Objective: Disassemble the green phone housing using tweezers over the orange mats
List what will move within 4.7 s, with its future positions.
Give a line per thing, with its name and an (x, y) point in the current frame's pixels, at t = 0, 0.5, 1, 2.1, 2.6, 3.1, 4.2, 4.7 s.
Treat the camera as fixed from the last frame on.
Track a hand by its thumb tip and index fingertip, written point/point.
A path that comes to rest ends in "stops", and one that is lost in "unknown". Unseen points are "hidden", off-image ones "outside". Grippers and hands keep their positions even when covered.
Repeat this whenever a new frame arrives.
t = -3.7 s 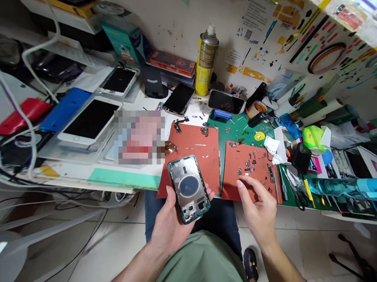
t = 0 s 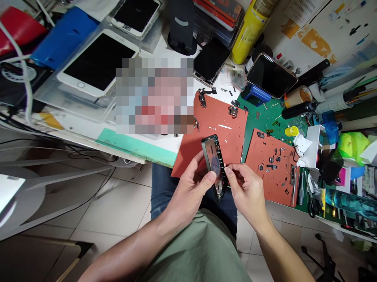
green phone housing: (214, 166) (215, 166) (214, 167) (213, 168) (215, 169) (214, 169) (214, 169) (202, 170)
left hand: (216, 170)/(211, 150) (216, 172)/(210, 150) (215, 169)/(210, 148) (214, 167)/(212, 149) (215, 167)/(213, 150) (214, 166)/(214, 150) (215, 167)/(212, 149) (196, 177)/(201, 155)
right hand: (228, 169)/(224, 173) (227, 169)/(224, 173) (228, 169)/(227, 172) (225, 171)/(225, 177) (225, 171)/(226, 177) (224, 172)/(226, 179) (224, 172)/(227, 178) (240, 150)/(236, 149)

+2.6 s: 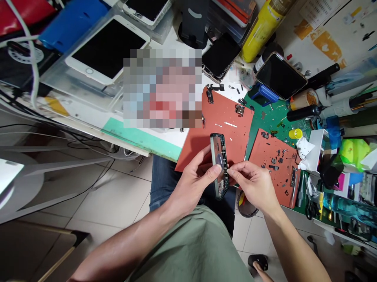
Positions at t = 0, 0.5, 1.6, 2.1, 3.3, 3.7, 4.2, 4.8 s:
green phone housing: (220, 165) (219, 165) (219, 165) (207, 166) (210, 166) (211, 168) (215, 172) (215, 171)
left hand: (220, 164)/(219, 147) (220, 163)/(219, 147) (220, 164)/(218, 146) (202, 172)/(206, 152) (207, 170)/(209, 152) (209, 173)/(215, 155) (210, 169)/(214, 156) (211, 172)/(213, 153)
right hand: (229, 169)/(229, 175) (228, 170)/(229, 176) (228, 169)/(230, 176) (244, 149)/(240, 148) (235, 155)/(235, 154) (236, 161)/(235, 153) (236, 177)/(222, 167) (237, 163)/(239, 152)

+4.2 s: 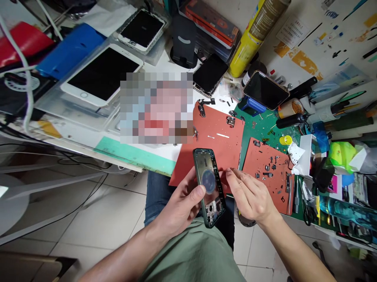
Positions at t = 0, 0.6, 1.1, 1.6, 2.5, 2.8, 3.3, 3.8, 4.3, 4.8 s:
green phone housing: (209, 186) (209, 183) (210, 184) (206, 181) (212, 182) (209, 181) (209, 173) (211, 174) (212, 176) (208, 177)
left hand: (203, 183)/(207, 169) (205, 186)/(207, 164) (214, 203)/(211, 170) (202, 191)/(203, 165) (219, 201)/(215, 162) (208, 189)/(203, 159) (216, 185)/(222, 179) (218, 184)/(220, 192) (217, 183)/(221, 178) (198, 165)/(211, 160)
right hand: (231, 188)/(216, 179) (230, 174)/(231, 163) (226, 172)/(220, 171) (231, 170)/(228, 177) (228, 166)/(226, 176) (230, 168)/(226, 174) (227, 181)/(222, 185) (231, 181)/(224, 190) (229, 184)/(225, 191) (232, 184)/(226, 186)

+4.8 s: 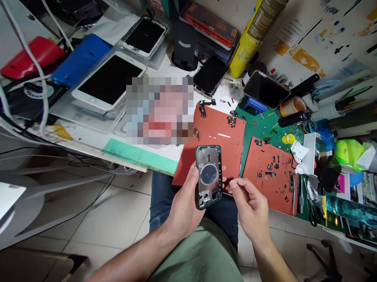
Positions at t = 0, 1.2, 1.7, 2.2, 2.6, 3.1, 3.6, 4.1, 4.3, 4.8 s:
green phone housing: (209, 176) (220, 180) stops
left hand: (199, 165)/(213, 160) (224, 186)/(216, 158) (224, 189)/(216, 160) (223, 189)/(216, 159) (221, 187)/(214, 160) (222, 184)/(217, 157) stops
right hand: (233, 183)/(227, 185) (229, 180)/(225, 183) (229, 180)/(225, 183) (231, 179)/(224, 182) (228, 177)/(227, 180) (228, 181)/(228, 183) (227, 180)/(227, 183) (225, 180)/(227, 184) (225, 180)/(227, 184) (227, 185)/(228, 187)

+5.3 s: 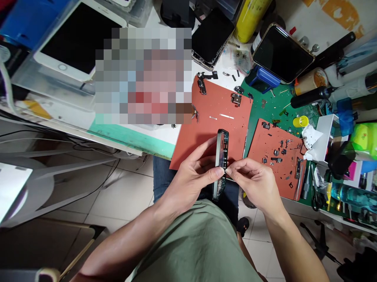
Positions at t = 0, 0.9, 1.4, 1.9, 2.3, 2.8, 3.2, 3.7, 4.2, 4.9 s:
green phone housing: (221, 164) hidden hidden (225, 158) (220, 162) (217, 147) (216, 146) (217, 146) (218, 146) (215, 156)
metal tweezers: hidden (310, 180) (310, 180) (312, 176) (347, 198) (278, 146) (262, 140) (262, 140) (261, 140) (256, 140)
right hand: (227, 171)/(229, 174) (267, 187)/(259, 188) (322, 197)/(312, 196) (313, 188)/(308, 188) (326, 196)/(330, 191) (261, 140)/(257, 138) (247, 135)/(244, 135) (245, 134)/(242, 135) (245, 133)/(241, 135) (250, 139)/(246, 142)

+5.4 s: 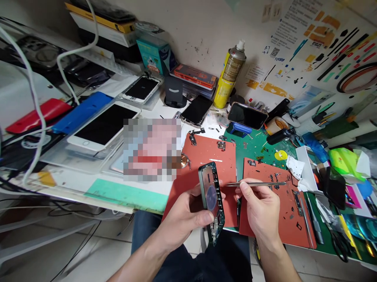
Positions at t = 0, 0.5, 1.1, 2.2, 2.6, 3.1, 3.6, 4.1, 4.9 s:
green phone housing: (211, 202) (217, 203) (212, 197) (212, 192) (212, 192) (214, 191) (212, 192) (213, 196) (214, 196)
metal tweezers: (256, 184) (255, 181) (264, 188) (257, 206) (256, 207) (256, 208) (259, 205) (251, 196) (251, 197)
left hand: (215, 214)/(220, 195) (223, 221)/(224, 189) (218, 210)/(219, 190) (221, 200)/(221, 191) (223, 200)/(223, 191) (225, 200)/(224, 190) (221, 197)/(220, 190) stops
right hand: (241, 183)/(240, 182) (238, 181)/(237, 183) (246, 186)/(246, 185) (235, 199)/(234, 199) (234, 200)/(233, 199) (234, 202)/(232, 199) (239, 200)/(239, 198) (241, 195)/(240, 196) (240, 195)/(239, 197)

